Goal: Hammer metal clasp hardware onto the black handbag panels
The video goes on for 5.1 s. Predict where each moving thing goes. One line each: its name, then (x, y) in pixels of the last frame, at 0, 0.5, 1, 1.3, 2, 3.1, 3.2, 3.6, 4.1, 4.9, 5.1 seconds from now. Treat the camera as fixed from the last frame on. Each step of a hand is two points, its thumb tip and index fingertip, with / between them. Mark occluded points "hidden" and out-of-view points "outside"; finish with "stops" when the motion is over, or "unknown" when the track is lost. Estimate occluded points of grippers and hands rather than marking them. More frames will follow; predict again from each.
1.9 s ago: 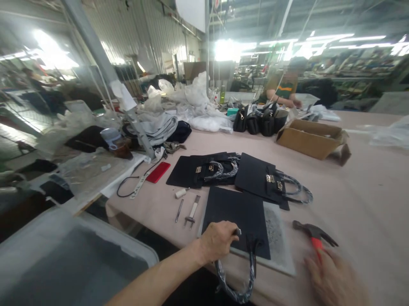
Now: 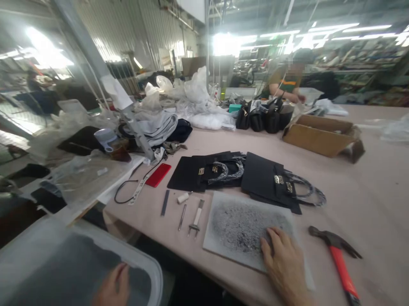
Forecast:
black handbag panel with handle: (196, 172) (200, 171) (234, 177) (255, 232) (250, 224) stops
two-pronged metal punch with white tape: (197, 217) (197, 217) (197, 217) (197, 217) (197, 217) (197, 217) (197, 217) (199, 212) (198, 207) (199, 220) (208, 226)
left hand: (134, 262)/(140, 258) (213, 183)/(213, 184) (225, 211)/(227, 216) (235, 282)/(237, 279) (213, 245)/(221, 239) (175, 197)/(171, 198) (178, 194)/(174, 193) (199, 214)/(191, 216) (205, 209)/(200, 209) (209, 226)/(207, 222) (218, 232)/(218, 227)
right hand: (264, 239)/(266, 231) (265, 238)/(266, 231) (286, 243)/(287, 231) (272, 260)/(270, 243) (259, 260)/(259, 240) stops

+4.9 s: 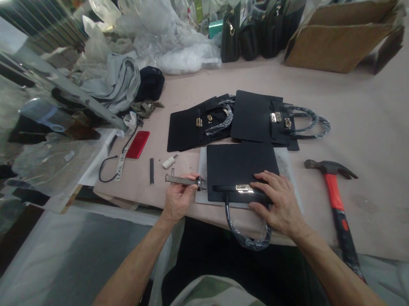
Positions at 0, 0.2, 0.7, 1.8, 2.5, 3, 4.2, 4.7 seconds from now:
red-handled claw hammer: (335, 196) (335, 196) (335, 196) (335, 196) (335, 196) (335, 196) (334, 195) (370, 168)
two-pronged metal punch with white tape: (184, 181) (194, 185) (201, 195) (204, 186) (202, 179) (207, 183) (217, 181) (220, 179)
left hand: (196, 184)/(195, 181) (206, 188)/(205, 183) (210, 194)/(213, 191) (213, 189)/(215, 184) (213, 184)/(215, 182) (216, 187)/(218, 185) (218, 189)/(222, 186) (218, 190)/(221, 190)
right hand: (250, 201)/(251, 185) (250, 201)/(251, 186) (249, 200)/(251, 185) (250, 199)/(251, 185) (249, 200)/(251, 186) (250, 201)/(251, 186) (325, 199)/(341, 213) (343, 197)/(331, 204)

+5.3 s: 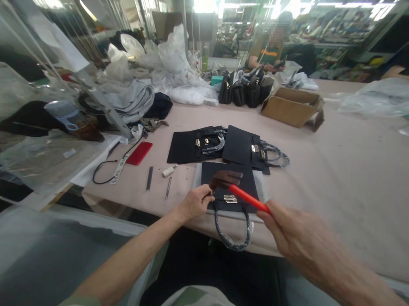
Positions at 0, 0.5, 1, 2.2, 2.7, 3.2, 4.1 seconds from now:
red-handled claw hammer: (252, 201) (297, 189) (294, 213) stops
two-pronged metal punch with white tape: (212, 191) (210, 188) (208, 191) (236, 186) (235, 185) (233, 183) (238, 187)
left hand: (211, 196)/(213, 197) (211, 195)/(214, 194) (211, 197)/(213, 195) (243, 195)/(245, 192) (244, 193)/(243, 191) (244, 191)/(241, 189) (246, 196)/(248, 194)
right hand: (257, 210)/(269, 225) (295, 197)/(296, 211) (258, 207)/(255, 198) (249, 211)/(251, 203) (254, 206)/(249, 202) (244, 196)/(251, 196) (246, 195)/(251, 195)

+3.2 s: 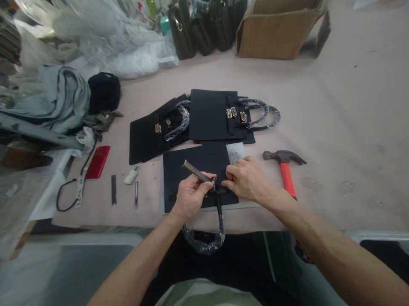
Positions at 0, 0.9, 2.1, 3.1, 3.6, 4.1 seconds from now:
red-handled claw hammer: (289, 183) (289, 183) (289, 183) (290, 187) (350, 168) outside
two-pronged metal punch with white tape: (199, 174) (207, 177) (209, 174) (219, 181) (229, 178) (229, 177)
left hand: (213, 181)/(213, 178) (218, 186)/(221, 182) (218, 185)/(222, 180) (223, 191)/(227, 188) (227, 192)/(230, 193) (226, 191)/(229, 192)
right hand: (222, 182)/(230, 179) (224, 180)/(230, 179) (243, 205)/(222, 197) (285, 203)/(286, 195) (334, 205)/(325, 220) (371, 297)/(366, 293)

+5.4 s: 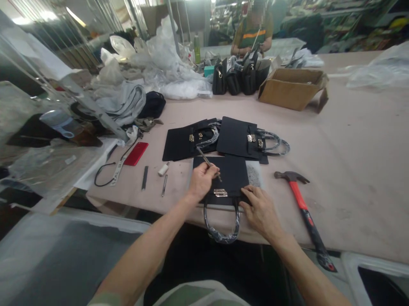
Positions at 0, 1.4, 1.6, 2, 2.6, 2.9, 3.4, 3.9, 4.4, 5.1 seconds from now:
dark flat metal punch: (144, 177) (144, 177) (144, 177) (144, 177) (144, 177) (145, 170) (144, 175) (183, 172) (207, 185) (205, 187)
two-pronged metal punch with white tape: (208, 164) (176, 179) stops
left hand: (215, 169)/(216, 172) (193, 199)/(205, 199) (192, 200)/(204, 196) (161, 183)/(162, 184) (171, 172)/(168, 173) (152, 172)/(148, 175) (152, 179)/(146, 181) (190, 177)/(187, 173) (212, 189)/(213, 185) (212, 189)/(213, 187)
right hand: (242, 200)/(239, 191) (244, 200)/(234, 201) (238, 198)/(234, 193) (235, 196)/(233, 190) stops

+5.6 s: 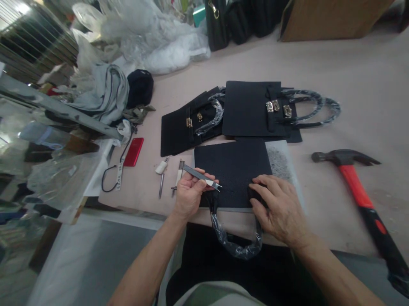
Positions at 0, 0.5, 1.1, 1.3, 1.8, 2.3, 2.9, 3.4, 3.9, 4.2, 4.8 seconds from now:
red-handled claw hammer: (357, 190) (357, 190) (357, 190) (357, 190) (357, 190) (357, 190) (357, 190) (357, 190) (357, 190) (357, 193) outside
dark flat metal punch: (200, 176) (208, 183) (214, 191) (213, 190) (209, 188) (209, 188) (211, 189) (219, 189) (222, 191) (226, 193) (226, 191)
left hand: (207, 179)/(202, 173) (218, 188)/(215, 182) (221, 193)/(222, 190) (221, 192)/(222, 190) (218, 191)/(220, 188) (218, 192)/(219, 188) (221, 192)/(221, 189) (224, 192)/(228, 190) (226, 194)/(230, 191) (228, 195)/(232, 192) (228, 195)/(232, 194)
right hand: (254, 199)/(249, 188) (253, 198)/(249, 188) (253, 198)/(249, 188) (253, 199)/(249, 188) (253, 199)/(249, 188) (254, 199)/(248, 188) (254, 200)/(247, 188) (255, 199)/(248, 188) (296, 198)/(295, 187) (354, 209)/(361, 204) (371, 232)/(363, 240)

